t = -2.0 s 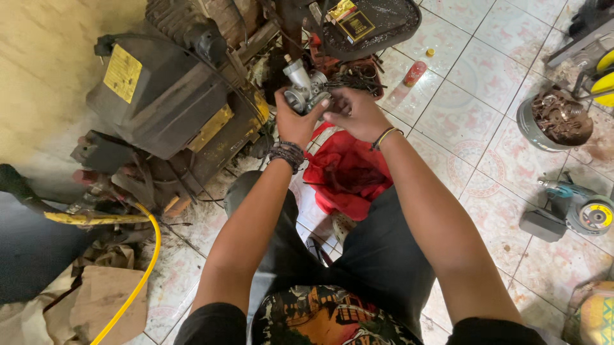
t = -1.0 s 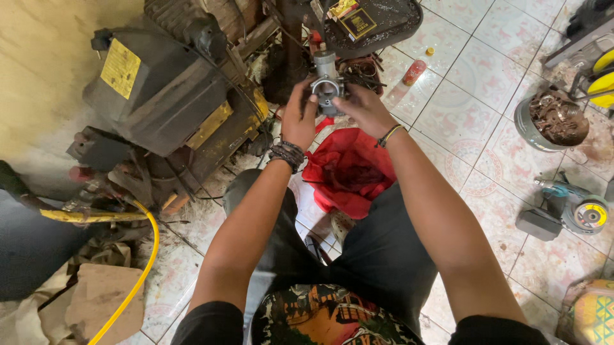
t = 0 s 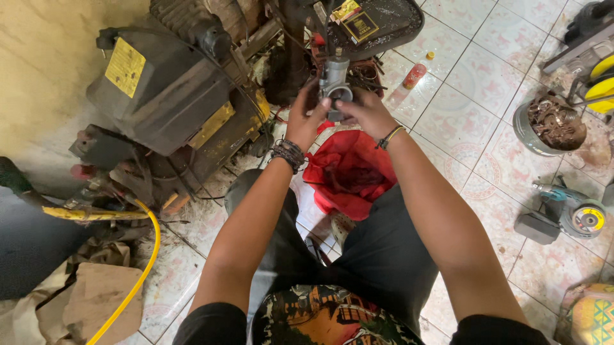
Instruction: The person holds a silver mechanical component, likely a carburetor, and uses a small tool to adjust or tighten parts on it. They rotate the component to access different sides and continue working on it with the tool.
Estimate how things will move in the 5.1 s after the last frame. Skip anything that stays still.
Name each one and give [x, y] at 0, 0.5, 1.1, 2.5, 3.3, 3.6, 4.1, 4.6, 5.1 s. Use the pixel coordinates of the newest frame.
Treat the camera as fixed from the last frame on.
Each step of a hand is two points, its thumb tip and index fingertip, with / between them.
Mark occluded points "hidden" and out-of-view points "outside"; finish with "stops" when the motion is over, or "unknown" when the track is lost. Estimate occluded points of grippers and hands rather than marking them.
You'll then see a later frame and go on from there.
silver metal carburetor: [336, 89] [330, 99] [334, 111] [337, 118] [332, 113] stops
left hand: [327, 99]/[319, 77] [348, 117]/[316, 91] [347, 130]/[324, 101] [353, 139]/[330, 114] [342, 133]/[319, 108] [345, 134]/[320, 110] [343, 135]/[318, 109] [336, 130]/[317, 109] [336, 130]/[317, 109]
right hand: [332, 102]/[335, 96] [346, 88]/[353, 94] [331, 91]/[355, 102] [337, 93]/[344, 100] [337, 105]/[337, 90] [339, 103]/[337, 90] [340, 106]/[339, 87] [335, 112]/[346, 98] [340, 117]/[337, 95]

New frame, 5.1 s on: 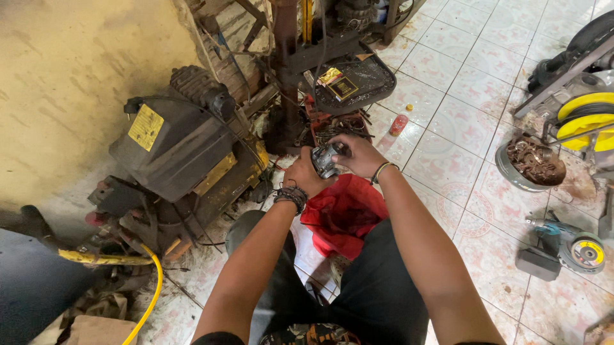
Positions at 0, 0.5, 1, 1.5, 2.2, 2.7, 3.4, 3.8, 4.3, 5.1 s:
left hand: [331, 172]/[313, 155] [335, 180]/[316, 155] [334, 178]/[315, 155] [336, 180]/[317, 157] [333, 177]/[314, 155] [328, 178]/[313, 157] [337, 184]/[318, 159] [322, 159]/[319, 157] [337, 181]/[319, 158] [339, 178]/[320, 155]
right hand: [333, 160]/[329, 142] [331, 148]/[338, 149] [333, 153]/[330, 146] [335, 140]/[339, 146] [333, 154]/[330, 136] [334, 158]/[334, 144] [332, 157]/[337, 147] [333, 163]/[335, 147] [331, 154]/[338, 151] [330, 154]/[337, 147]

